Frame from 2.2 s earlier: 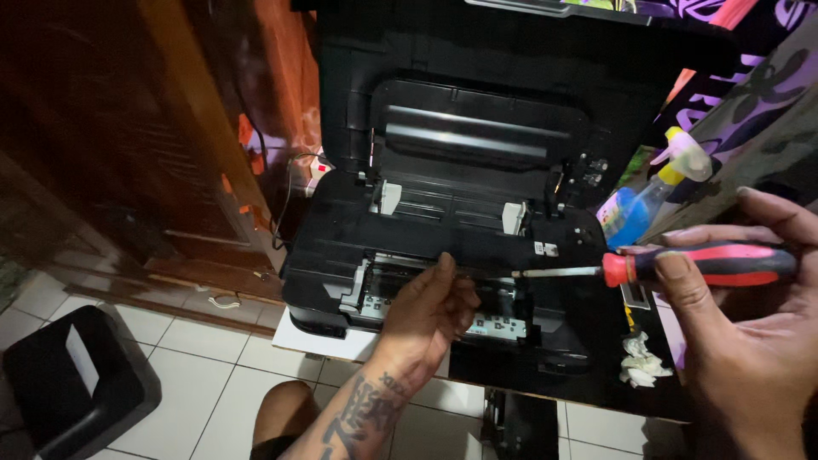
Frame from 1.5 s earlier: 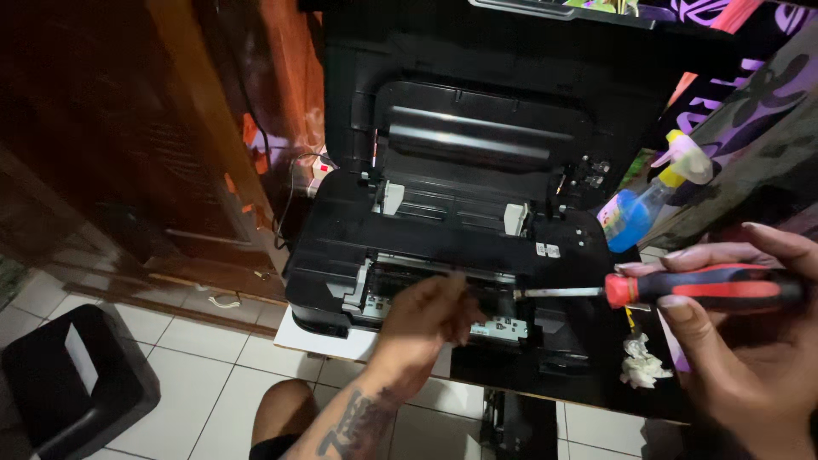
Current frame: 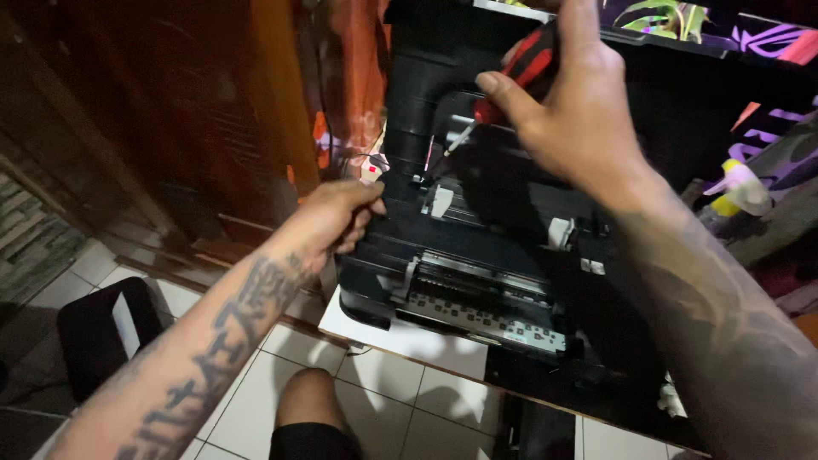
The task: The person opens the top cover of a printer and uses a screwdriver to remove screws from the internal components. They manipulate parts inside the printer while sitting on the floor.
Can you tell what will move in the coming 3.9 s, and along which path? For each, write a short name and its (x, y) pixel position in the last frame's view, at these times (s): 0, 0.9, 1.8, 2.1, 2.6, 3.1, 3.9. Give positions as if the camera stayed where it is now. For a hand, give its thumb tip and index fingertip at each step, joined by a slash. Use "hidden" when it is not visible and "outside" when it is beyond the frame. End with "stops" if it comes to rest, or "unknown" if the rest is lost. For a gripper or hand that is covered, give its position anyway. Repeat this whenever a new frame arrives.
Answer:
red and black screwdriver: (488, 109) (446, 121) (428, 122) (423, 112) (419, 118) stops
left hand: (381, 183)/(379, 209) (353, 165)/(344, 188) (441, 152)/(418, 133) (444, 137)/(433, 124) (430, 152)/(404, 162) (432, 162)/(416, 165) (426, 165)/(421, 172)
right hand: (485, 77)/(536, 27) (437, 98)/(456, 38) (435, 106)/(428, 41) (398, 103)/(438, 62) (393, 92)/(429, 53) (397, 95)/(443, 59) (408, 104)/(430, 64)

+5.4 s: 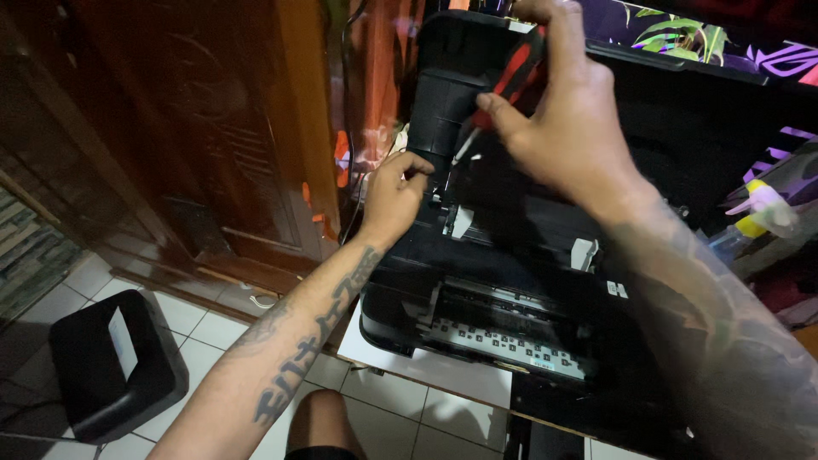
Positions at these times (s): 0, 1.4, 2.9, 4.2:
red and black screwdriver: (484, 116) (458, 147) (458, 146) (470, 130)
left hand: (419, 180)/(434, 172) (418, 181)/(432, 174) (445, 189)/(445, 189) (420, 183)/(430, 178)
right hand: (487, 103)/(518, 16) (454, 136)/(466, 73) (454, 136)/(469, 70) (466, 115)/(488, 49)

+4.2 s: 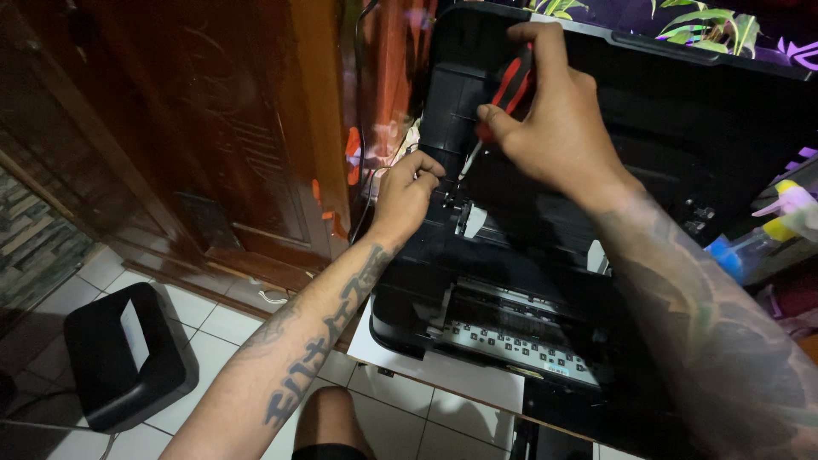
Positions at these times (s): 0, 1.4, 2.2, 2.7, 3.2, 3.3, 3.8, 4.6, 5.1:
red and black screwdriver: (488, 128) (475, 145) hidden hidden (507, 123) (511, 104) (506, 67) (569, 74) (588, 131)
left hand: (433, 181)/(443, 176) (431, 182)/(444, 179) (433, 181)/(436, 177) (445, 240)/(389, 233) (422, 263)/(397, 270) (422, 262)/(390, 244) (411, 234)/(387, 251) (441, 183)/(438, 162) (448, 179)/(455, 179)
right hand: (485, 112)/(509, 42) (475, 133)/(494, 66) unknown

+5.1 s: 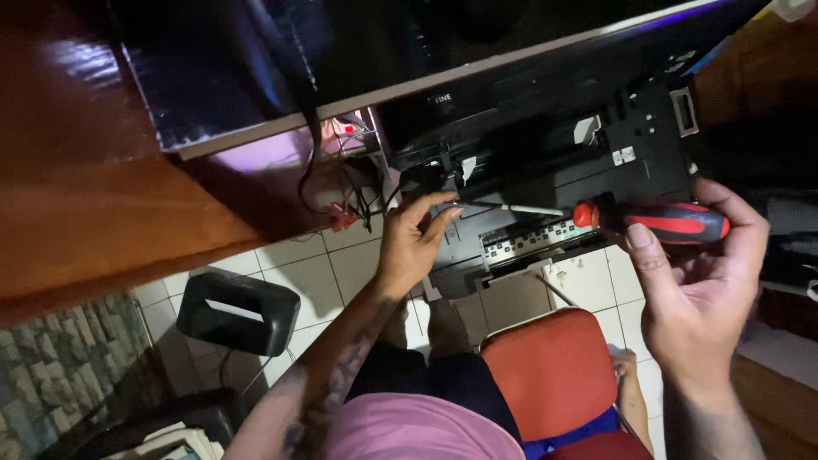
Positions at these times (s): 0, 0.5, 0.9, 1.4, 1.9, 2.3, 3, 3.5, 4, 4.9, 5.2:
red and black screwdriver: (596, 215) (567, 228) (562, 227) (557, 216) (494, 176) (477, 166) (458, 164) (448, 169) hidden hidden hidden
small metal screw: (456, 203) (457, 223) (457, 221) (451, 200) hidden hidden hidden hidden hidden hidden hidden
left hand: (456, 213)/(457, 198) (450, 228)/(458, 216) (458, 227)/(460, 214) (444, 219)/(432, 197) (427, 221)/(416, 203) (427, 221)/(416, 203) (426, 221)/(416, 202) (437, 195)/(422, 176) (428, 197)/(428, 192) (437, 192)/(450, 186) (433, 201)/(434, 207)
right hand: (636, 231)/(702, 190) (603, 249)/(667, 194) (596, 244)/(663, 190) (588, 237)/(656, 190) (517, 190)/(564, 136) (495, 175)/(527, 126) (472, 176)/(485, 130) (432, 175)/(474, 154) (434, 203)/(457, 152) (418, 200)/(471, 138) (433, 177)/(474, 139)

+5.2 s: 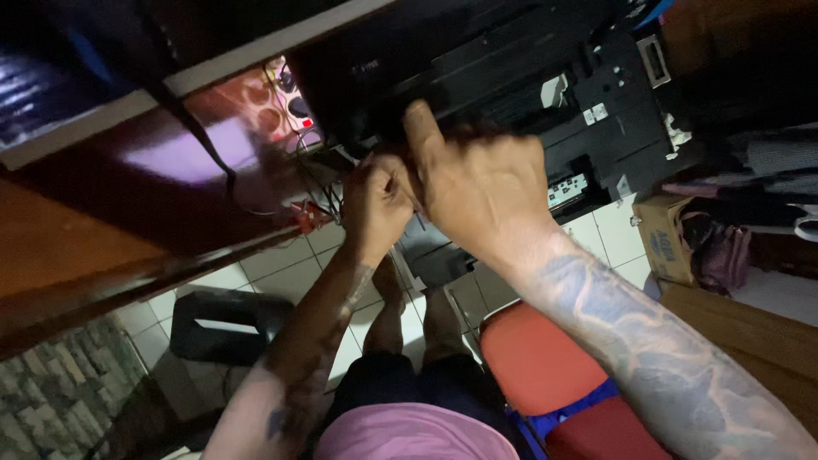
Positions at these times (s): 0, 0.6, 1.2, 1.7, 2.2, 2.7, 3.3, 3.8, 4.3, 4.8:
left hand: (397, 186)/(398, 192) (396, 161)/(398, 169) (396, 168)/(401, 194) (402, 177)/(395, 189) (404, 192)/(396, 193) (409, 181)/(403, 186) (411, 182)/(401, 184) (411, 186)/(399, 187) (388, 177)/(394, 177) (425, 296)/(431, 257)
right hand: (380, 158)/(421, 110) (415, 182)/(415, 135) (383, 175)/(399, 96) (375, 145)/(415, 137) (378, 181)/(415, 130) (403, 151)/(408, 136) (410, 174)/(399, 114) (400, 151)/(419, 135) (412, 175)/(434, 138) (382, 144)/(428, 145)

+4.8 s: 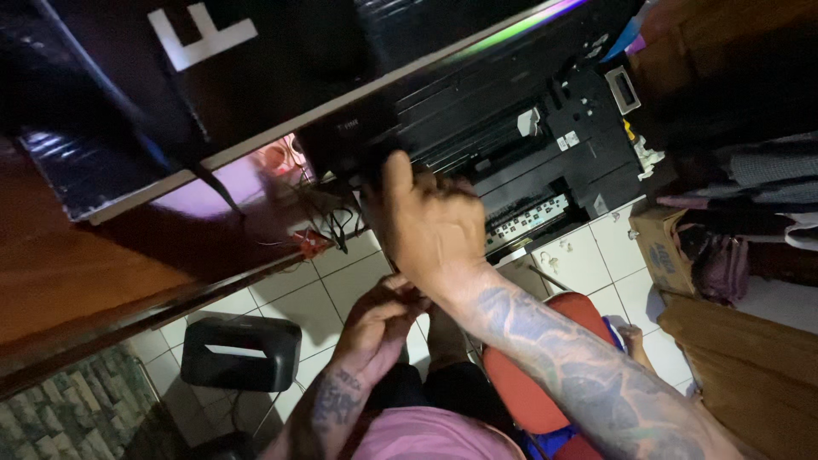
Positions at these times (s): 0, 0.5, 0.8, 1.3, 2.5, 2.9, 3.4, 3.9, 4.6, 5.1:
red and black screwdriver: hidden hidden hidden (486, 239) (591, 243) (570, 282) (586, 308) (596, 275) (594, 283) (611, 284)
small metal screw: hidden hidden hidden hidden hidden hidden (556, 299) (598, 296) (585, 272) (584, 274)
left hand: (414, 312)/(418, 276) (419, 306)/(421, 283) (405, 297)/(409, 283) (409, 315)/(414, 282) (574, 244)/(551, 199) (545, 283)/(535, 258) (557, 305)/(553, 292) (590, 309)/(596, 305) (583, 278)/(579, 272) (582, 274)/(583, 271)
right hand: (364, 181)/(402, 180) (399, 212)/(396, 194) (399, 227)/(396, 186) (522, 262)/(545, 242) (573, 249)/(580, 250) (549, 286)/(550, 277) (568, 311)/(565, 306) (580, 287)/(581, 292) (596, 295)/(591, 280) (609, 295)/(610, 280)

